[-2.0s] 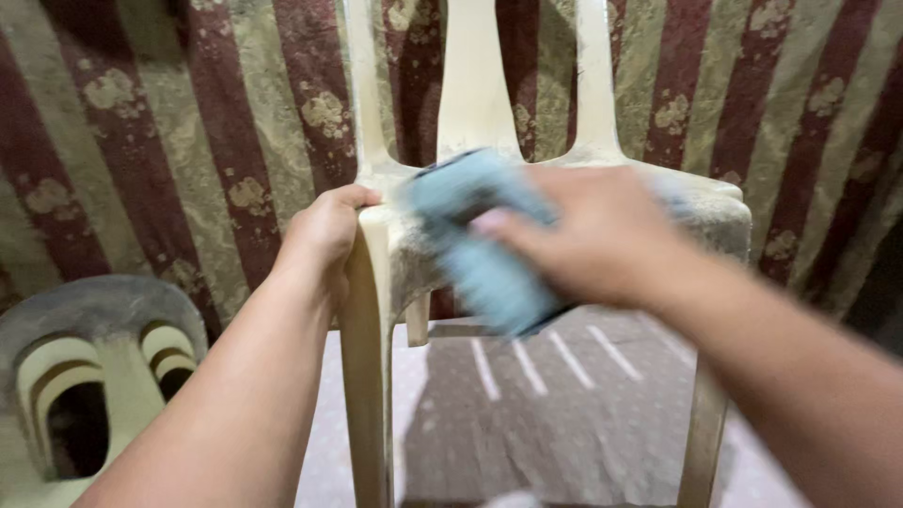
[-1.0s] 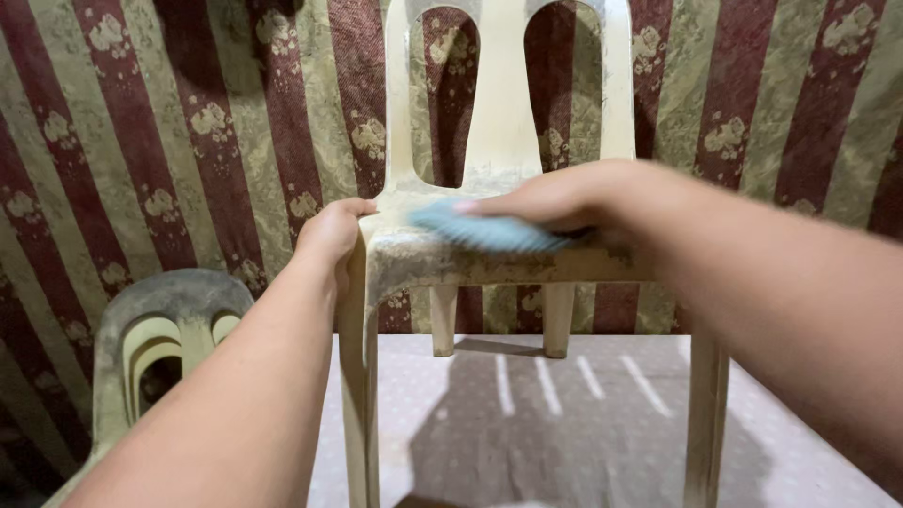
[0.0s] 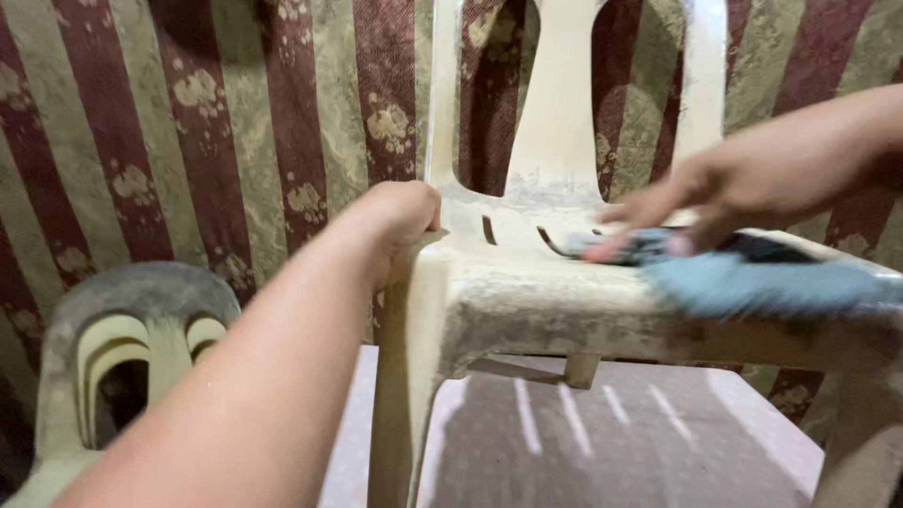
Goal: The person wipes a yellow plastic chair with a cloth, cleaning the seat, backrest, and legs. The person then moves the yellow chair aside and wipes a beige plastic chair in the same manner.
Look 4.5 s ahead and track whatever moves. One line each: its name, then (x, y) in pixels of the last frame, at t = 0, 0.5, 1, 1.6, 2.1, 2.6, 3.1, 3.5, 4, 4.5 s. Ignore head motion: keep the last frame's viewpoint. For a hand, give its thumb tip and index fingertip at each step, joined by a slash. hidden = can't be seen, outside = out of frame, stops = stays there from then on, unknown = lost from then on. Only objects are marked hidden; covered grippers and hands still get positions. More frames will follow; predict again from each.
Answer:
blue cleaning cloth: (734, 275) (553, 226) (580, 217) (649, 251) (848, 316) (746, 304) (660, 314) (858, 299) (850, 322) (563, 294)
left hand: (432, 217)/(439, 228) (453, 212)/(462, 224) (449, 194)/(463, 219) (438, 182)/(452, 214) (455, 198)/(455, 217) (437, 201)/(432, 218) (452, 211)/(451, 226) (456, 204)/(450, 219) (470, 197)/(462, 205) (469, 198)/(461, 205)
right hand: (671, 260)/(606, 259) (544, 225)/(513, 209) (527, 236)/(533, 207) (543, 229)/(542, 223) (767, 258)/(745, 247) (640, 268)/(604, 252) (545, 277)/(551, 235) (879, 233)/(864, 242) (876, 236)/(853, 239) (501, 281)/(505, 230)

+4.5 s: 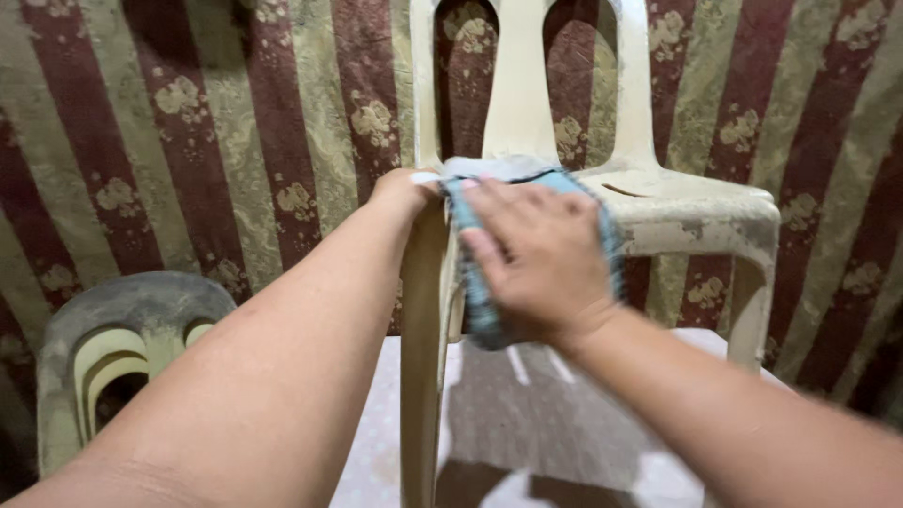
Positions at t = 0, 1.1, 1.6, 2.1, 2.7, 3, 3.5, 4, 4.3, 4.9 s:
blue cleaning cloth: (533, 243) (683, 222) (596, 222) (544, 243) (619, 255) (628, 251) (520, 250) (558, 179) (572, 248) (517, 217)
left hand: (445, 180)/(438, 189) (441, 180)/(436, 190) (431, 175)/(441, 184) (434, 179)/(437, 189) (425, 170)/(431, 182) (424, 168)/(430, 180) (422, 171)/(428, 184) (399, 175)/(414, 181) (404, 184)/(420, 186) (437, 173)/(442, 184)
right hand: (480, 237)/(479, 195) (658, 177)/(668, 203) (546, 208)/(533, 174) (479, 254)/(486, 204) (534, 183)/(552, 201) (556, 175)/(561, 201) (422, 191)/(435, 196) (483, 182)/(520, 185) (518, 188)/(500, 177) (439, 261)/(444, 191)

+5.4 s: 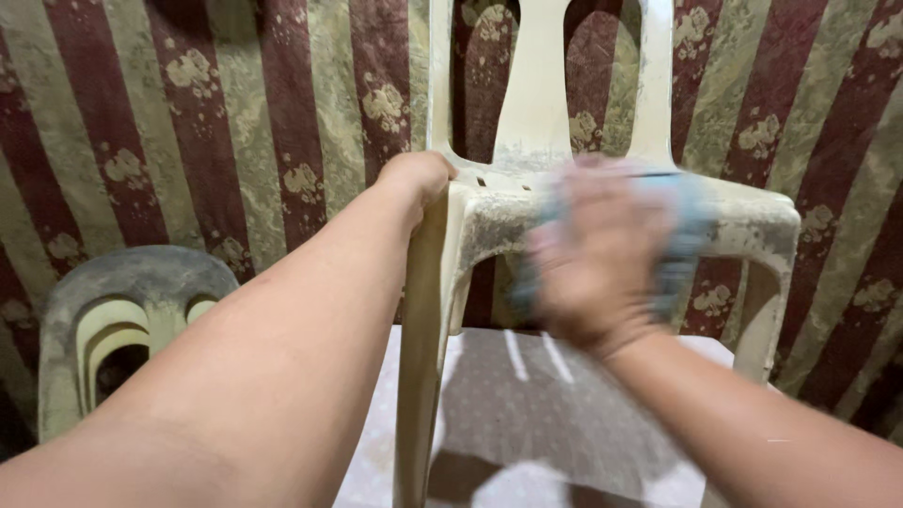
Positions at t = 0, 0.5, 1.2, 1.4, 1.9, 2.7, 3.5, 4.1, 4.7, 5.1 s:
blue cleaning cloth: (621, 233) (761, 218) (745, 227) (720, 321) (756, 291) (746, 302) (766, 315) (751, 325) (765, 386) (776, 278)
left hand: (453, 165)/(449, 176) (453, 161)/(454, 176) (447, 166)/(445, 180) (447, 169)/(448, 181) (541, 139)/(523, 153) (717, 245)/(682, 175) (716, 243)/(683, 172) (717, 241)/(685, 171) (704, 239)/(679, 170) (701, 239)/(674, 170)
right hand: (553, 234)/(573, 172) (685, 237)/(727, 157) (748, 194)/(774, 141) (769, 280)/(793, 255) (750, 282)/(787, 238) (731, 275)/(783, 253) (757, 292)/(780, 268) (765, 302)/(763, 280) (754, 392)/(744, 336) (751, 325)/(758, 260)

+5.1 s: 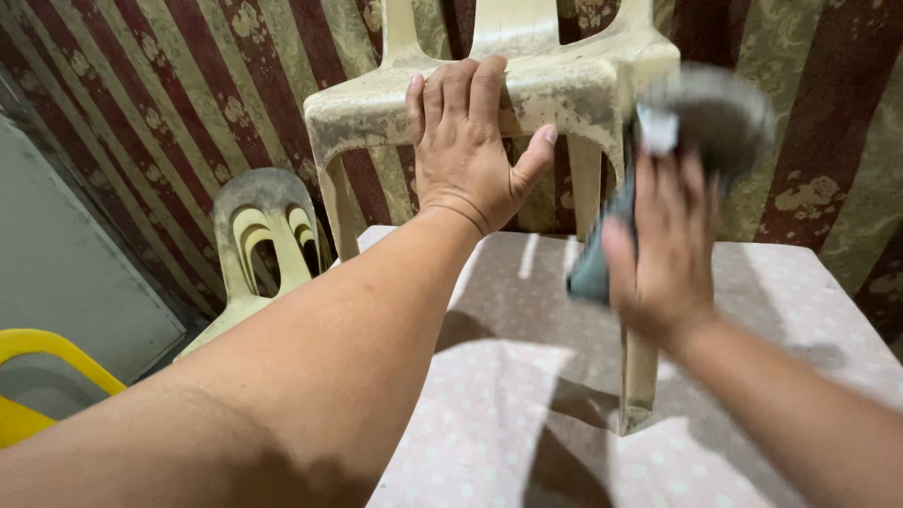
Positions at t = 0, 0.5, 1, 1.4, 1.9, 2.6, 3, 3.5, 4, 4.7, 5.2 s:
blue cleaning cloth: (670, 169) (673, 116) (628, 310) (641, 185) (635, 297) (657, 312) (668, 230) (677, 213) (645, 355) (632, 365) (654, 184)
right hand: (623, 227)/(659, 149) (626, 157)/(662, 69) (657, 257)/(632, 290) (684, 98)/(657, 154) (661, 256)/(643, 261) (688, 105)/(643, 144) (665, 174)/(630, 205) (681, 101)/(628, 139) (661, 252)/(628, 282) (643, 356)/(639, 349) (651, 163)/(648, 158)

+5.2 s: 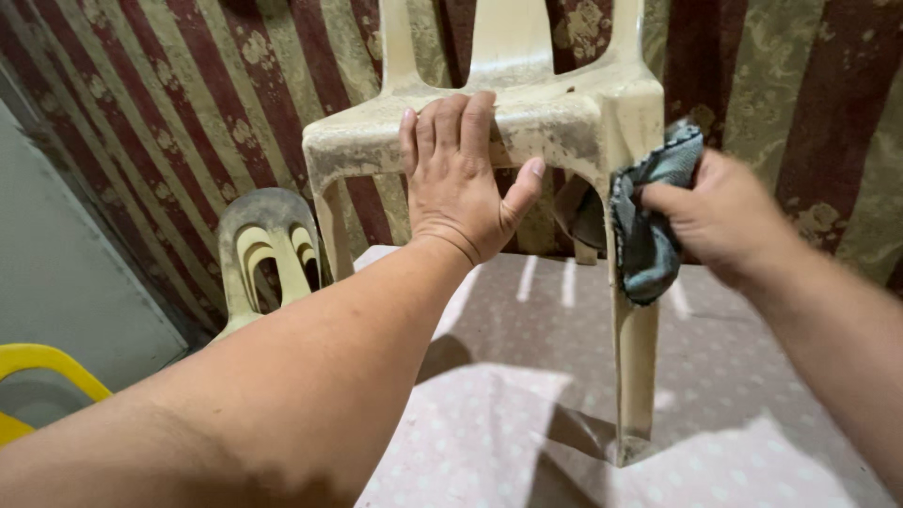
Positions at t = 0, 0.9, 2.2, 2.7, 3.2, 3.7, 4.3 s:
blue cleaning cloth: (646, 214) (643, 233) (627, 195) (618, 407) (621, 309) (626, 260) (628, 415)
right hand: (642, 194)/(640, 189) (644, 213)/(635, 227) (602, 229)/(644, 178) (608, 393)/(641, 382) (612, 312)/(643, 285) (619, 264)/(642, 246) (619, 401)/(653, 361)

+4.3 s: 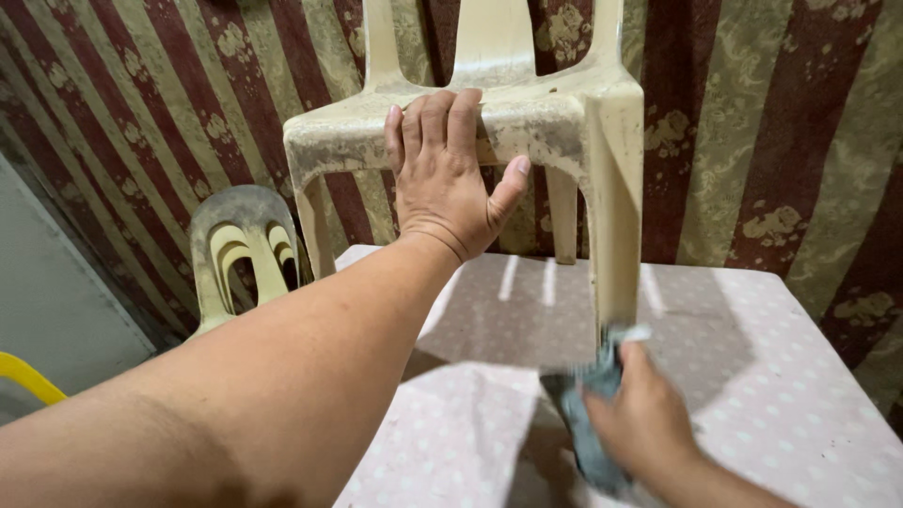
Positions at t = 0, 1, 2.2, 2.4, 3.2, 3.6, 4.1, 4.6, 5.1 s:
blue cleaning cloth: (595, 402) (577, 133) (549, 117) (460, 111) (398, 139) (389, 195) (372, 273) (366, 226) (359, 257)
left hand: (522, 161)/(472, 91) (520, 146)/(477, 94) (350, 116)/(372, 174) (358, 123)/(387, 173) (352, 129)/(393, 149) (272, 66)/(315, 64) (376, 280)/(352, 231) (368, 237)/(335, 186) (314, 128)/(303, 108)
right hand: (587, 390)/(619, 351) (555, 174)/(597, 93) (545, 164)/(530, 87) (465, 165)/(445, 103) (407, 193)/(382, 121) (396, 113)/(389, 117) (490, 78)/(508, 78) (349, 104)/(382, 121) (329, 99)/(357, 109)

